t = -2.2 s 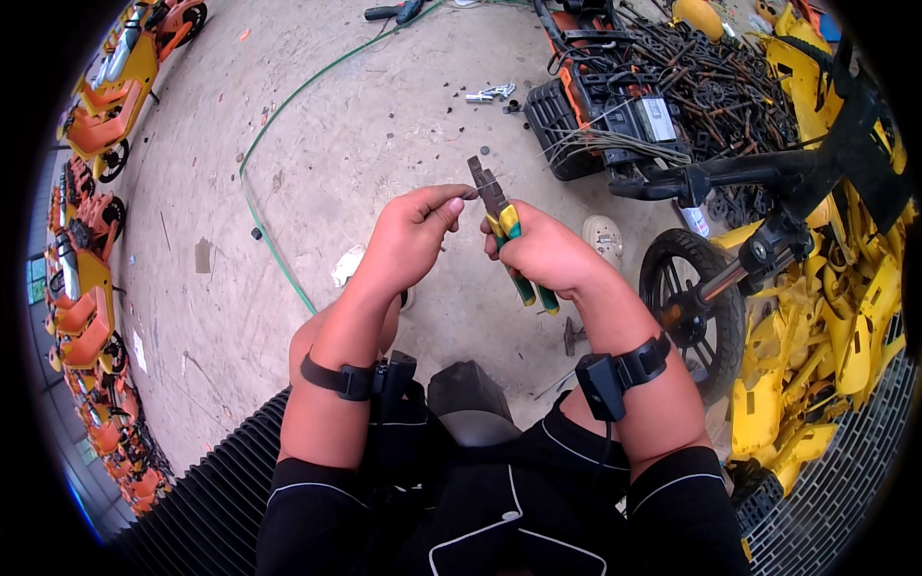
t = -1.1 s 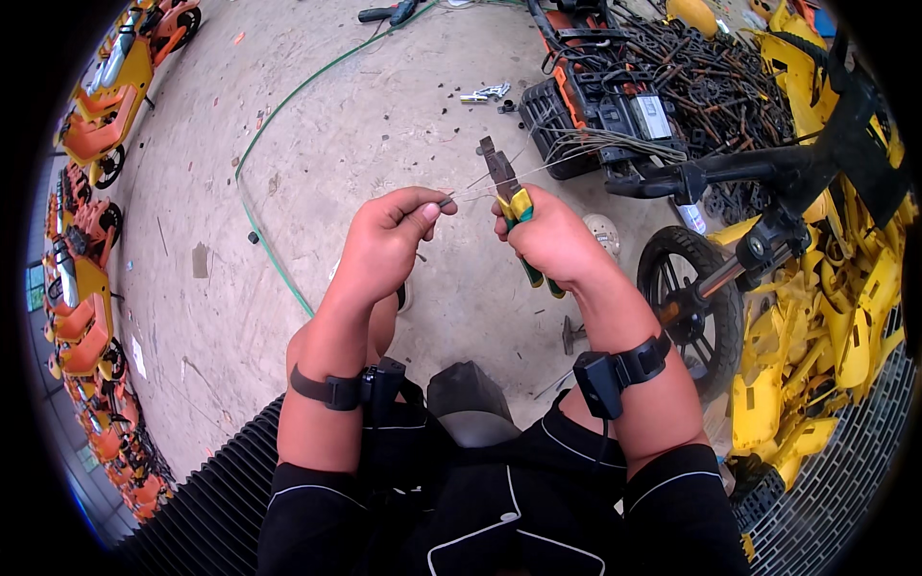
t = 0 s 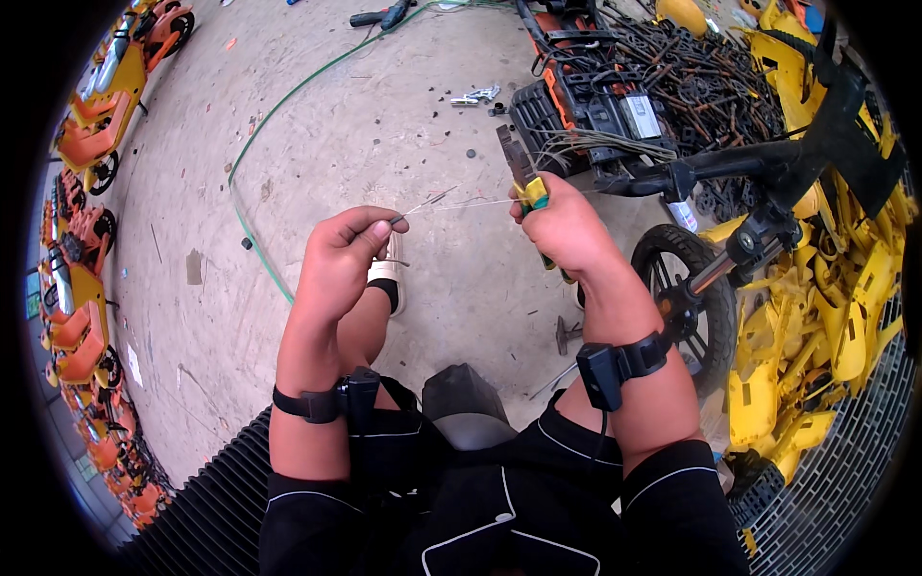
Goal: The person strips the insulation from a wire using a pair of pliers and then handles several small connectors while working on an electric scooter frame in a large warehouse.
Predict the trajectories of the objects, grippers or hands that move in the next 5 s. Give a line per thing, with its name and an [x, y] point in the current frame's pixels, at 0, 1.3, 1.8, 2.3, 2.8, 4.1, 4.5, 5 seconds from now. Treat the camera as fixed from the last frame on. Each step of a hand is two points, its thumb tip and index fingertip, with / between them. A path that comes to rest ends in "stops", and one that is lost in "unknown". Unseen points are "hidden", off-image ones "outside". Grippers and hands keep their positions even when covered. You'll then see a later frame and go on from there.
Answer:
pliers with green and yellow handles: [532, 190] [559, 186] [466, 248] [482, 240] [488, 237] [499, 217] [514, 206] [531, 195]
thin stranded metal wire: [401, 217] [321, 208] [399, 177] [438, 204] [443, 205] [429, 204] [409, 215] [372, 234]
left hand: [387, 227]/[401, 225] [310, 220]/[329, 218] [387, 195]/[406, 188] [433, 208]/[449, 204] [436, 212]/[454, 202] [422, 212]/[440, 205] [399, 223]/[416, 216] [358, 241]/[379, 237]
right hand: [531, 217]/[516, 199] [546, 216]/[539, 185] [468, 279]/[446, 255] [479, 274]/[455, 244] [485, 268]/[465, 245] [495, 244]/[478, 223] [510, 233]/[495, 211] [525, 216]/[513, 201]

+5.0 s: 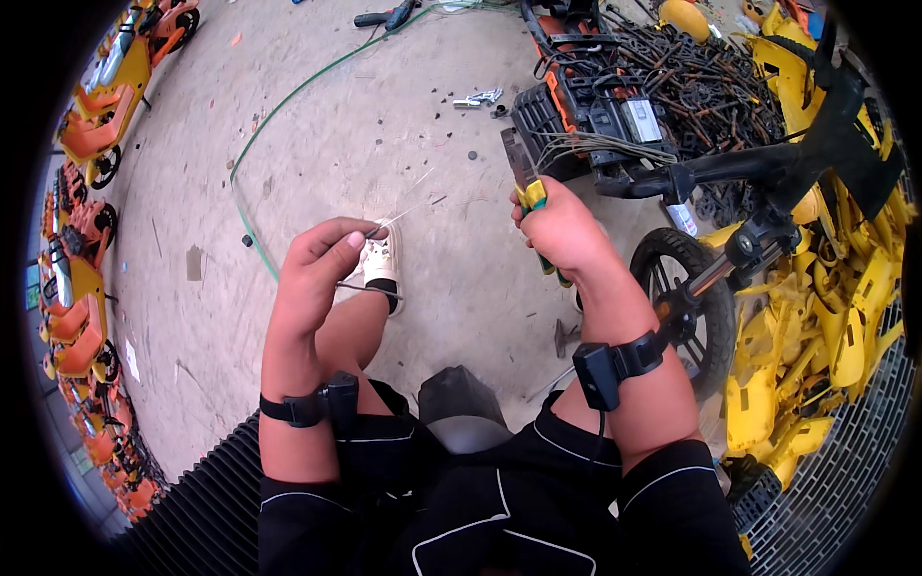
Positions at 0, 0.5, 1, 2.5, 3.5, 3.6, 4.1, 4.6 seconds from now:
pliers with green and yellow handles: [532, 194] [591, 182] [530, 197] [601, 121] stops
thin stranded metal wire: [373, 230] [304, 244] [390, 179] [433, 196] [472, 187] [476, 188] [479, 198] [470, 195]
left hand: [359, 237]/[380, 234] [287, 227]/[308, 218] [385, 177]/[404, 167] [429, 166]/[445, 162] [463, 190]/[482, 191] [468, 192]/[482, 192] [470, 207]/[470, 202] [468, 198]/[467, 195]
right hand: [525, 216]/[514, 201] [578, 203]/[570, 177] [523, 222]/[507, 197] [511, 155]/[503, 164] [483, 173]/[468, 171] [487, 172]/[476, 169] [488, 184]/[485, 180] [503, 193]/[500, 195]

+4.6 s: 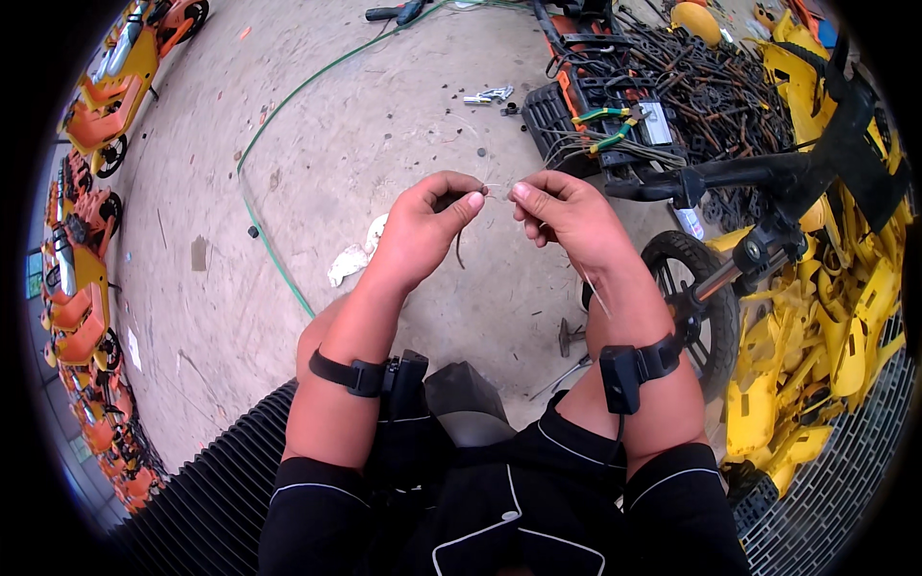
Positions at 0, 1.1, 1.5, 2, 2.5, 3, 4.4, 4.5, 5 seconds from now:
thin stranded metal wire: [483, 193] [494, 198] [496, 206] [496, 203] [499, 203] [496, 200] [506, 206] stops
left hand: [480, 196]/[480, 193] [493, 207]/[496, 210] [494, 216]/[485, 207] [492, 206]/[505, 211] [496, 213]/[494, 210] [489, 207]/[496, 222] [501, 222]/[495, 213] [500, 220]/[490, 212] [500, 204]/[514, 219]
right hand: [516, 192]/[512, 194] [504, 186]/[493, 180] [511, 174]/[507, 175] [526, 162]/[526, 162] [539, 160]/[535, 158] [539, 162]/[538, 154] [577, 173]/[575, 166] [574, 170]/[573, 164] [585, 163]/[580, 159]

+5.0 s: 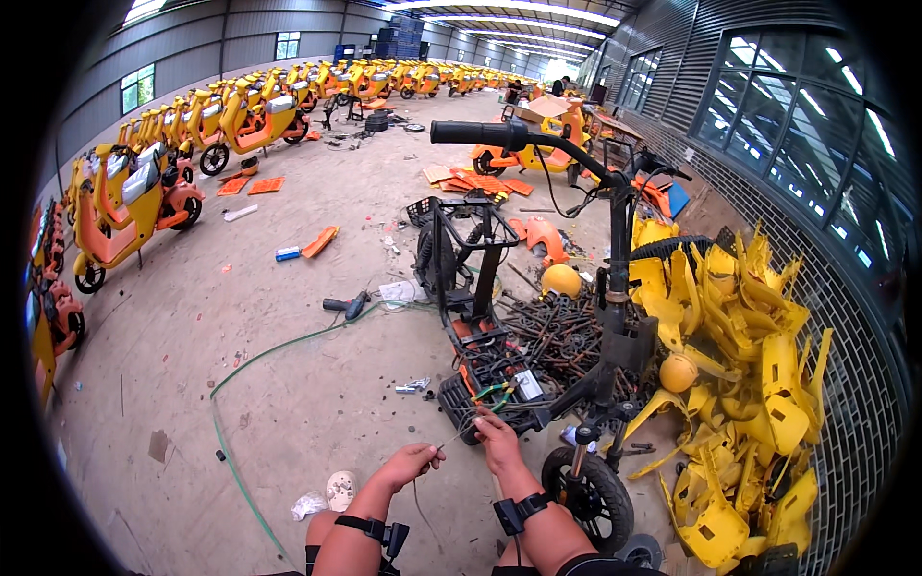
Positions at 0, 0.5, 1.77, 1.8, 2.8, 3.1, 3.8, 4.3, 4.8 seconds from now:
left hand: [434, 449]/[443, 457] [437, 462]/[431, 459] [450, 458]/[448, 462] stops
right hand: [477, 421]/[474, 419] [477, 426]/[474, 425] [500, 424]/[497, 423] [501, 423]/[498, 422] [509, 419]/[506, 416] [511, 418]/[508, 417] [505, 417]/[501, 416] [504, 418]/[499, 417] [513, 419]/[510, 415]

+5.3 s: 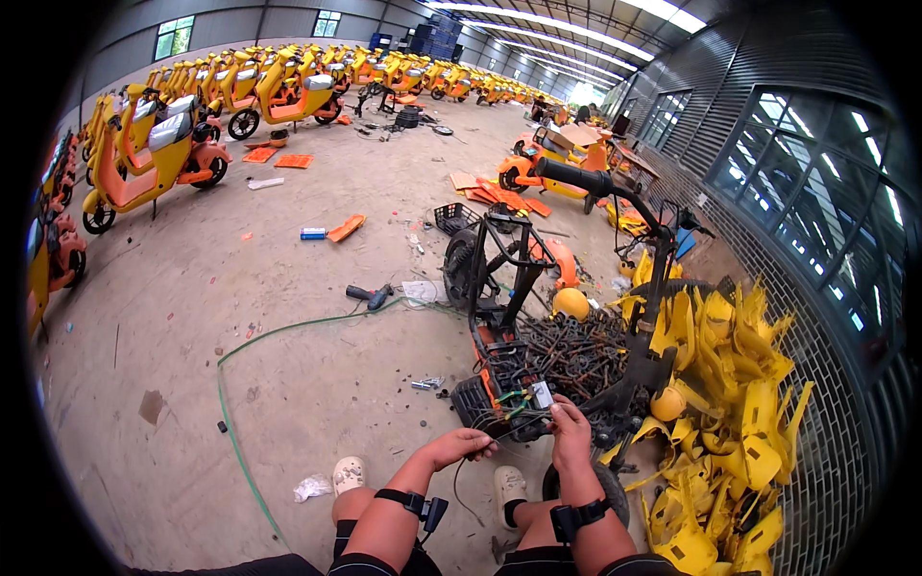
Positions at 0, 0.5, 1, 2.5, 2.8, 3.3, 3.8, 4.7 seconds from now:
left hand: [488, 439]/[495, 447] [482, 441]/[479, 436] [484, 445]/[486, 445] [486, 453]/[490, 455] [483, 454]/[481, 448] [485, 454]/[487, 461] [480, 451]/[480, 445] [480, 448]/[487, 435]
right hand: [556, 407]/[553, 403] [544, 410]/[541, 409] [555, 412]/[552, 409] [567, 418]/[562, 415] [568, 419]/[563, 416] [571, 416]/[567, 414] [568, 417]/[565, 414] [605, 380]/[601, 378]

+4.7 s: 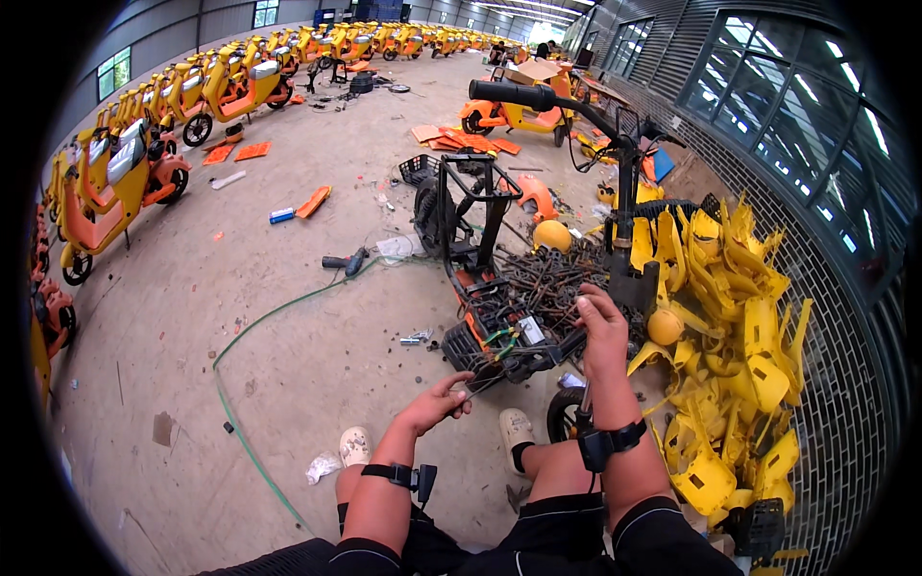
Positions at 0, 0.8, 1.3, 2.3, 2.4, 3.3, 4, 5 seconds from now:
thin stranded metal wire: [473, 392] [466, 387] [454, 387] [456, 389] [459, 386] [459, 386] [459, 386] [466, 384]
left hand: [466, 394]/[473, 379] [462, 393]/[464, 383] [446, 381]/[460, 382] [450, 385]/[464, 397] [453, 387]/[460, 393] [457, 390]/[454, 389] [456, 386]/[461, 391] [463, 387]/[466, 389]
right hand: [582, 302]/[577, 301] [568, 281]/[563, 280] [583, 264]/[579, 260] [584, 264]/[579, 260] [585, 267]/[580, 264] [580, 268]/[575, 265] [576, 267]/[570, 265] [576, 281]/[572, 283]

